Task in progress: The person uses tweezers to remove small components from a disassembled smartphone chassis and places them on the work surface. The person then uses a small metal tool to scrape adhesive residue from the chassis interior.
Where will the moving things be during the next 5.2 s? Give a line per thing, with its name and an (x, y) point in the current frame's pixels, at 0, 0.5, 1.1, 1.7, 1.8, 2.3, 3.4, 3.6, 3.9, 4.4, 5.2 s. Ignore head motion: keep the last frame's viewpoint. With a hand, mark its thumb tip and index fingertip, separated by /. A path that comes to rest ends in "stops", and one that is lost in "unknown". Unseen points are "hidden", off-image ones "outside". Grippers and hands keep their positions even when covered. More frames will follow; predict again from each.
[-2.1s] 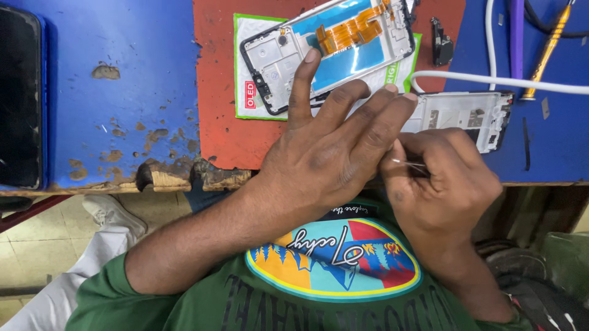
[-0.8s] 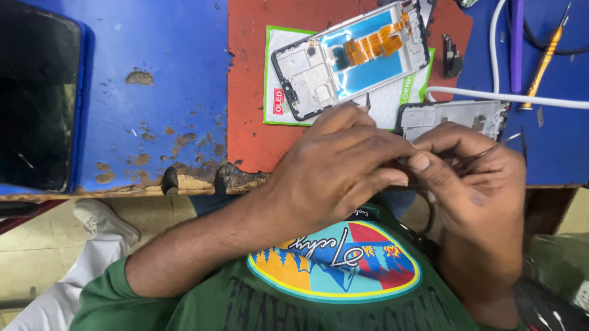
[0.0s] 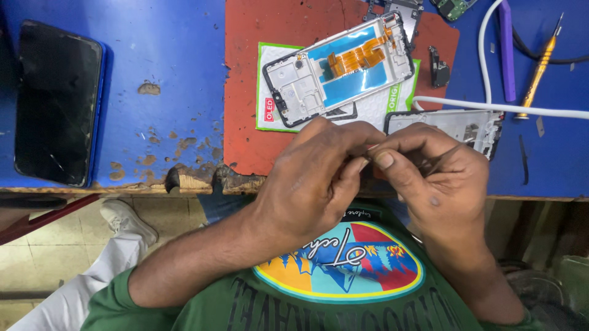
phone screen assembly with blue film and orange flex cable: (338, 70) (338, 70) (338, 70) (379, 87) (382, 91) (382, 93) (387, 90) (386, 90) (388, 102) (386, 102) (385, 133)
metal tweezers: (448, 152) (442, 136) (422, 154) (382, 146) (370, 157) (351, 172) (358, 145) (368, 153) (362, 187) (350, 187) (397, 196)
small black earpiece speaker: (368, 156) (366, 158) (346, 184) (355, 128) hidden hidden hidden hidden hidden hidden (334, 142)
left hand: (364, 165)/(371, 138) (345, 163)/(357, 134) (338, 185)/(342, 163) (331, 155)/(316, 83) (335, 155)/(319, 78) (331, 157)/(320, 75) (333, 151)/(316, 72) (332, 152)/(316, 70) (327, 153)/(319, 73) (327, 152)/(319, 72) (346, 181)/(306, 104)
right hand: (382, 156)/(378, 151) (376, 157)/(373, 155) (357, 186)/(354, 178) (358, 133)/(372, 129) (352, 135)/(364, 129) (346, 137)/(346, 122) (341, 133)/(345, 122) (353, 136)/(350, 122) (360, 155)/(341, 129) (363, 165)/(340, 132) (416, 173)/(440, 94)

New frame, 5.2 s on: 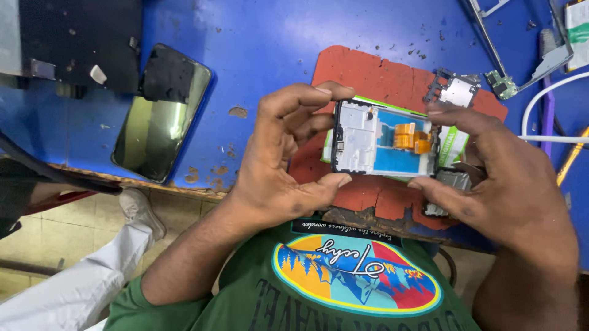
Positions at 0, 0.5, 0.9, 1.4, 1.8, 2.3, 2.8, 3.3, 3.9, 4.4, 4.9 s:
phone screen assembly with blue film and orange flex cable: (387, 142) (372, 139) (367, 149) (354, 140) (307, 143) (292, 152) (310, 87) (313, 79) stops
grey phone chassis with black patches: (451, 188) (451, 188) (451, 188) (451, 188) (451, 188) (451, 188) (451, 188) (446, 174) (371, 165) (375, 149) (369, 154)
metal tweezers: (392, 198) (423, 206) (407, 219) (406, 216) (495, 168) (572, 125) (536, 222) (467, 200) (517, 252) (485, 211) (471, 198)
small black earpiece speaker: (340, 145) (323, 117) (320, 110) (317, 99) (280, 84) (282, 96) (340, 36) (371, 35) stops
left hand: (347, 177)/(321, 99) (329, 137)/(336, 83) (319, 121)/(337, 96) (341, 152)/(356, 100) (292, 136)/(316, 91) (297, 126)/(308, 100) (314, 65)/(319, 15) (347, 184)/(343, 120) (343, 167)/(355, 137) (362, 201)/(357, 144) (352, 208)/(353, 163)
right hand: (413, 184)/(439, 113) (378, 184)/(429, 135) (360, 193)/(416, 148) (351, 198)/(410, 142) (544, 191)/(550, 207) (578, 147)/(582, 132) (482, 211)/(517, 184) (411, 205)/(459, 147) (573, 250)/(468, 234) (437, 198)/(453, 192) (423, 177)/(452, 169)

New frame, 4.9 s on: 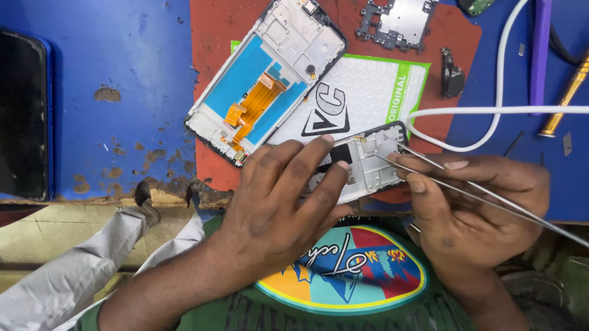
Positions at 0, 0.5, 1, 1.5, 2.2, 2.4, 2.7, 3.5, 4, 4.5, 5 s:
grey phone chassis with black patches: (354, 165) (359, 163) (370, 162) (384, 156) (389, 154) (387, 154) (389, 154) (390, 154) (391, 153) stops
metal tweezers: (483, 196) (475, 206) (478, 216) (443, 230) (431, 233) (486, 224) (437, 237) (403, 217) (475, 227) (400, 207) (399, 204)
left hand: (345, 214)/(341, 166) (348, 230)/(347, 186) (350, 233)/(354, 200) (350, 226)/(365, 198) (354, 222)/(368, 195) (354, 221)/(367, 195) (354, 223)/(367, 198) (355, 228)/(362, 201) (362, 232)/(366, 192) (356, 226)/(368, 197) (366, 230)/(369, 194)
right hand: (425, 172)/(459, 161) (406, 170)/(448, 161) (399, 172)/(429, 166) (389, 180)/(417, 178) (387, 186)/(406, 183) (405, 178)/(425, 181) (387, 185)/(408, 181) (379, 181)/(389, 185) (404, 179)/(419, 174) (385, 177)/(387, 174) (387, 179)/(387, 173)

